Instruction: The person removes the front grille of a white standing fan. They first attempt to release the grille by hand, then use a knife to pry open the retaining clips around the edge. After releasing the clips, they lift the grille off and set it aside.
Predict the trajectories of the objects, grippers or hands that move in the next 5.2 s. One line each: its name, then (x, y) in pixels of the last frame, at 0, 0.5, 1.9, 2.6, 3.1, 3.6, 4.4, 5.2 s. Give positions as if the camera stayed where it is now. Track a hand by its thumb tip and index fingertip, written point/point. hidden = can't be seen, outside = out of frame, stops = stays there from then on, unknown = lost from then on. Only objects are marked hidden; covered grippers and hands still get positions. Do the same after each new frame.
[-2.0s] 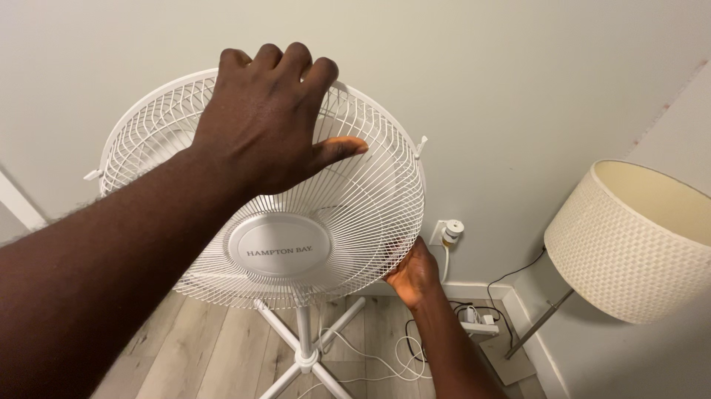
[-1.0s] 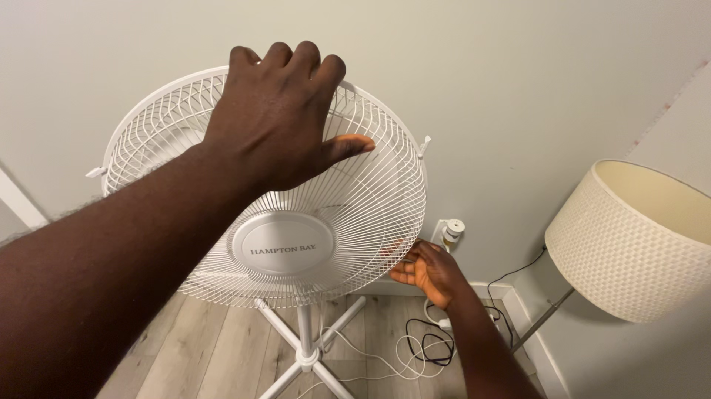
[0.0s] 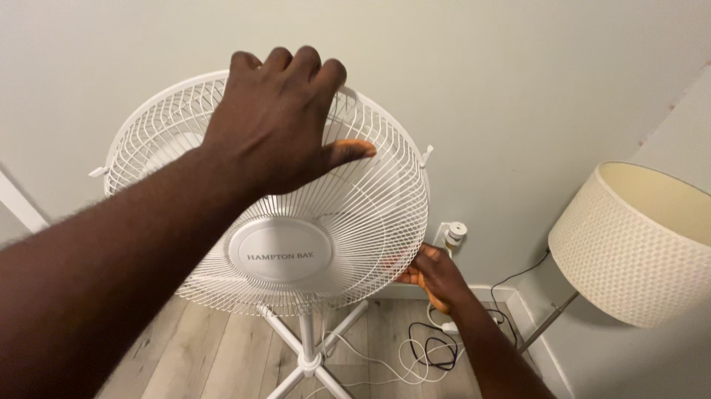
right hand: (409, 246)/(394, 248) (408, 245)/(394, 251) (415, 252)/(397, 250) (407, 254)/(394, 251) (403, 256)/(393, 255) (401, 256)/(393, 254) (411, 255)/(390, 262) (416, 257)/(391, 262)

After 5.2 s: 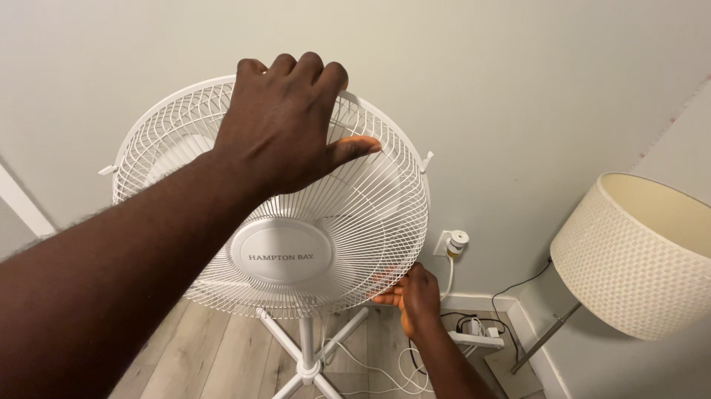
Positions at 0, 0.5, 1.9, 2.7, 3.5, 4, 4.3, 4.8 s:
white wire fan grille: (279, 226) (279, 226) (280, 229) (283, 228) (289, 223) (289, 225) (296, 226) (295, 221)
left hand: (378, 154)/(327, 89) (365, 159)/(331, 83) (122, 174)/(127, 205) (104, 171)/(119, 202) (152, 279)/(213, 289) (152, 283)/(213, 287) (160, 288)/(219, 294) (162, 286)/(207, 294)
right hand: (414, 263)/(389, 268) (412, 262)/(390, 268) (422, 139)/(417, 156) (439, 178)/(430, 185) (414, 253)/(393, 263) (412, 253)/(398, 262) (415, 254)/(400, 261) (423, 269)/(404, 276)

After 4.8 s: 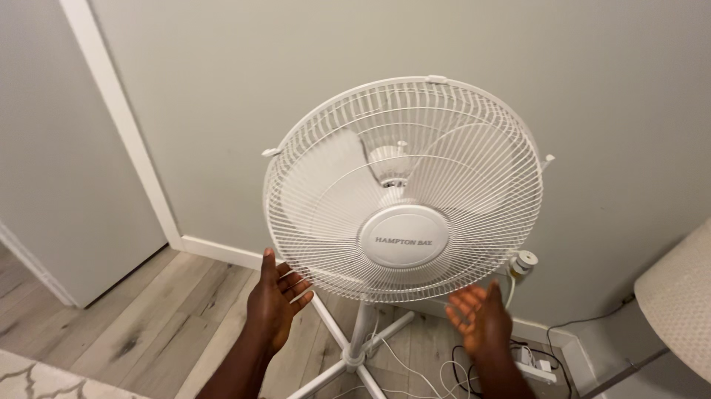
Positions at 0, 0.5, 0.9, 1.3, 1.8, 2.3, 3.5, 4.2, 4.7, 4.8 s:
white wire fan grille: (403, 213) (403, 213) (403, 213) (403, 213) (403, 213) (403, 213) (403, 213) (403, 213) (425, 227) (426, 227)
black-handled knife: hidden hidden hidden hidden hidden outside (406, 386) (409, 350) (411, 354) (411, 356)
left hand: (267, 252)/(292, 268) (81, 292)/(141, 301) outside unknown
right hand: (495, 285)/(470, 289) (273, 298)/(256, 321) outside unknown

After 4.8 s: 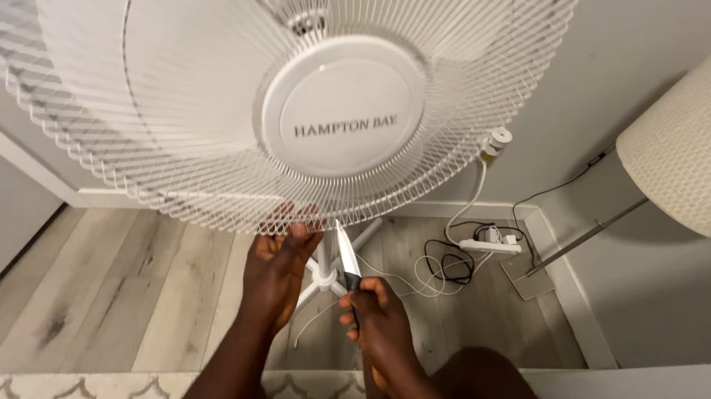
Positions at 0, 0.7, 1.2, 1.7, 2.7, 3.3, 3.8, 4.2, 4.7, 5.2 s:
white wire fan grille: (336, 100) (335, 81) (335, 76) (328, 77) (334, 77) (330, 76) (328, 76) (330, 77) (329, 74) (327, 72)
black-handled knife: (352, 278) (350, 277) (349, 271) (347, 271) (351, 271) (352, 271) (355, 270) (358, 270) (359, 271) (365, 269)
left hand: (297, 226)/(293, 206) (290, 220)/(304, 209) (296, 217)/(303, 211) (292, 219)/(303, 214) (296, 218)/(318, 223) (294, 221)/(320, 224) (295, 222)/(323, 225) (293, 219)/(311, 224) stops
right hand: (356, 294)/(351, 292) (347, 297)/(356, 294) (346, 291)/(353, 285) (343, 292)/(352, 288) (356, 283)/(351, 285) (357, 281)/(352, 286) (355, 288)/(358, 285) (359, 286)/(366, 285) (365, 288)/(362, 276) (370, 283)/(378, 267)

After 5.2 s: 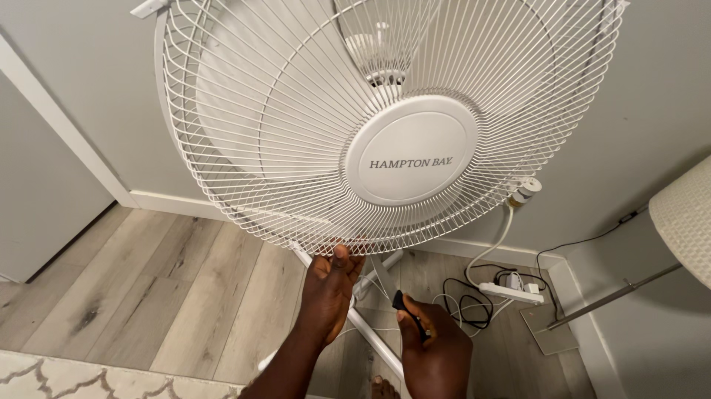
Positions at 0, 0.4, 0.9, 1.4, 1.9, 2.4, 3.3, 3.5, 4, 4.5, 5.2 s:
left hand: (339, 248)/(352, 254) (339, 249)/(352, 258) (344, 249)/(356, 253) (342, 249)/(355, 250) (342, 251)/(365, 256) (342, 249)/(345, 278) (337, 256)/(363, 256) (337, 256)/(356, 277) (339, 253)/(353, 277) (337, 258)/(358, 278) (336, 254)/(365, 255)
right hand: (402, 312)/(410, 298) (405, 311)/(409, 296) (405, 312)/(409, 294) (416, 305)/(391, 321) (406, 305)/(397, 315) (395, 308)/(406, 311) (404, 308)/(401, 309) (398, 307)/(407, 303) (409, 303)/(392, 319) (391, 308)/(403, 311) (403, 309)/(393, 313)

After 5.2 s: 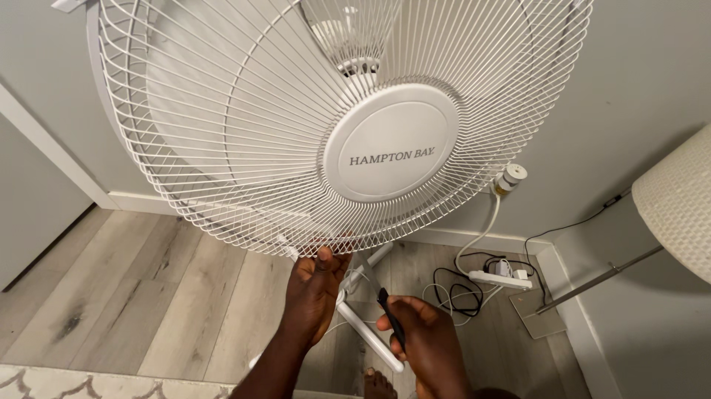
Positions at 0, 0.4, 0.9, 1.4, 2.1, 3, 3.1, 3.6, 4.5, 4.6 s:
left hand: (322, 250)/(352, 250) (320, 252)/(342, 256) (322, 251)/(340, 256) (322, 252)/(343, 249) (322, 249)/(345, 256) (324, 250)/(340, 260) (322, 253)/(348, 252) (324, 250)/(350, 250) (321, 251)/(342, 247) (318, 251)/(337, 247)
right hand: (393, 302)/(383, 306) (405, 294)/(394, 296) (389, 305)/(391, 310) (388, 304)/(385, 302) (401, 315)/(404, 296) (399, 302)/(395, 299) (399, 304)/(390, 305) (400, 302)/(401, 295) (392, 318)/(399, 304) (408, 309)/(402, 300)

